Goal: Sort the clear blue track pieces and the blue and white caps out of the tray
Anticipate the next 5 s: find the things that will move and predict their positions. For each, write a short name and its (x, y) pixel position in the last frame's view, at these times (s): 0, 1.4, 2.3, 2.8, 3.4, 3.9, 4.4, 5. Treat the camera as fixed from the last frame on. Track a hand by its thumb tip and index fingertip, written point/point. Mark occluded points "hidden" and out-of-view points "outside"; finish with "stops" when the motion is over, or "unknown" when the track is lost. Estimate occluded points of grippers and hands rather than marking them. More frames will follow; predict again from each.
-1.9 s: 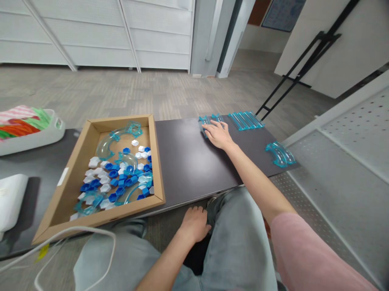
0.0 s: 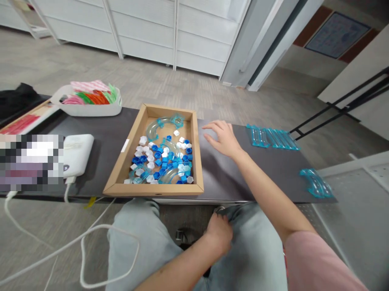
clear blue short track piece: (178, 121) (232, 128) (234, 129) (235, 129) (235, 129) (235, 129) stops
left hand: (233, 250)/(229, 231) (234, 250)/(228, 234) (231, 250)/(224, 235) (230, 248)/(223, 237) (230, 249)/(223, 236) (231, 248)/(224, 234) (237, 248)/(230, 233) (232, 238)/(232, 228)
right hand: (205, 134)/(200, 129) (226, 129)/(231, 120) (236, 132)/(233, 128) (250, 134)/(246, 129) (246, 133)/(245, 125) (235, 131)/(232, 128) (221, 128)/(217, 127) (145, 179)/(133, 171)

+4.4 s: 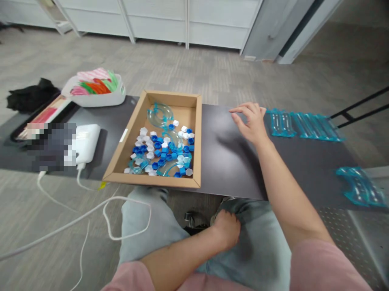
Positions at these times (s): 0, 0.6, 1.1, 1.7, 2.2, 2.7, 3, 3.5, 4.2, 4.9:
clear blue short track piece: (139, 166) (143, 162) (247, 122) (254, 119) (253, 119) (256, 124) stops
clear blue curved track piece: (174, 138) (174, 138) (174, 138) (174, 138) (174, 138) (174, 138) (174, 138) (176, 138) (255, 144) (330, 179)
left hand: (241, 242)/(235, 226) (235, 232)/(238, 222) (239, 237)/(235, 223) (239, 243)/(234, 227) (235, 241)/(233, 229) (238, 246)/(233, 228) (243, 244)/(238, 229) (238, 233)/(235, 220) (236, 241)/(234, 224) (228, 226)/(225, 216)
right hand: (230, 114)/(226, 113) (145, 169)/(134, 161) (240, 130)/(240, 120) (247, 126)/(252, 109) (246, 126)/(247, 114) (276, 103)/(266, 99) (197, 138)/(192, 134) (169, 144)/(168, 137) (261, 159)/(261, 158) (318, 187)/(318, 177)

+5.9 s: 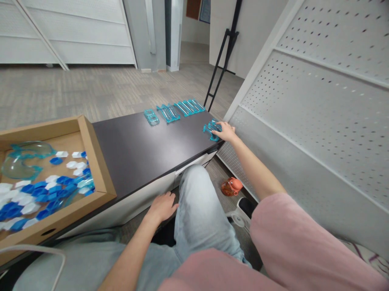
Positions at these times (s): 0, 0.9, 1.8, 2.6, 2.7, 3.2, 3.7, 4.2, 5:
clear blue curved track piece: (67, 196) (67, 196) (138, 133) (206, 133) stops
clear blue curved track piece: (33, 149) (33, 149) (33, 149) (33, 149) (33, 149) (33, 149) (39, 148) (31, 131) (121, 141)
left hand: (175, 204)/(174, 201) (179, 202)/(179, 197) (175, 202)/(174, 198) (177, 202)/(176, 199) (177, 202)/(176, 199) (181, 205)/(180, 200) (180, 200)/(180, 192) (182, 200)/(180, 192) (178, 202)/(176, 196)
right hand: (213, 131)/(215, 124) (93, 170)/(92, 162) (134, 135)/(136, 123) (204, 136)/(208, 129) (203, 135)/(207, 128) (151, 145)/(152, 139) (47, 154)/(42, 147) (46, 142)/(41, 136) (134, 151)/(128, 146)

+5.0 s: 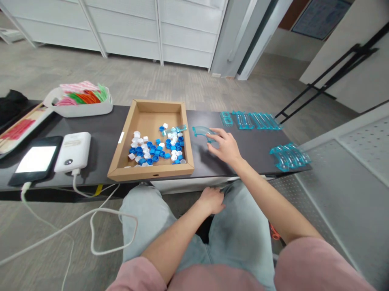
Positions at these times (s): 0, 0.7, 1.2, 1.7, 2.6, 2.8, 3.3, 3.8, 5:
clear blue curved track piece: (204, 132) (265, 156) (266, 157) (266, 154) (270, 157) stops
clear blue curved track piece: (174, 131) (174, 131) (174, 131) (174, 131) (174, 131) (172, 131) (214, 129) (240, 156) (258, 155)
right hand: (208, 144)/(204, 137) (262, 164)/(261, 159) (269, 162)/(267, 156) (264, 157)/(263, 155) (180, 157)/(174, 154) (171, 130)/(171, 126) (216, 131)/(213, 130) (237, 164)/(238, 158) (255, 162)/(256, 160)

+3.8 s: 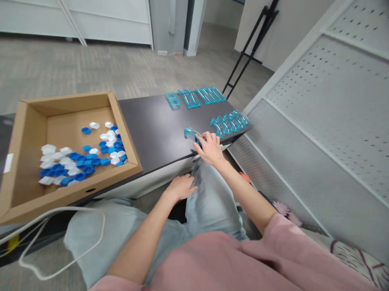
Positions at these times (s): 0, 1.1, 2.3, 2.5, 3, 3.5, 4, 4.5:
clear blue curved track piece: (194, 135) (210, 128) (215, 132) stops
light blue hexagonal cap: hidden hidden hidden hidden hidden (88, 128) (112, 101) (135, 104)
left hand: (196, 187)/(195, 185) (191, 187)/(190, 184) (195, 174)/(195, 179) (202, 189)/(201, 185) (198, 185)/(197, 182) (198, 187)/(195, 184) stops
right hand: (193, 143)/(194, 137) (208, 136)/(210, 133) (151, 195)/(144, 195) (112, 171)/(107, 170) (97, 155)/(88, 155) (90, 129)/(93, 129) (104, 106)/(107, 101) (128, 105)/(131, 106)

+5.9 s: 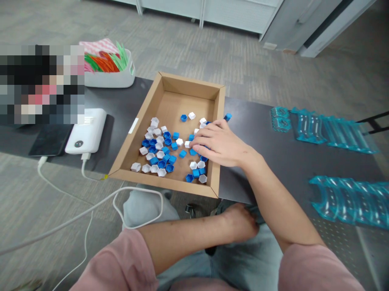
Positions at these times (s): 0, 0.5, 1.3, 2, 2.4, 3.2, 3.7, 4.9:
light blue hexagonal cap: hidden (189, 135) (239, 107) (232, 119) stops
white hexagonal cap: hidden hidden (195, 131) (195, 131) (195, 131) (202, 126) (196, 127) (221, 136)
right hand: (191, 147)/(189, 149) (192, 147)/(186, 143) (231, 108)/(234, 103) (231, 124)/(232, 117) (218, 118)/(213, 114) (202, 129)/(196, 121) (193, 136)/(190, 140) (221, 137)/(220, 137)

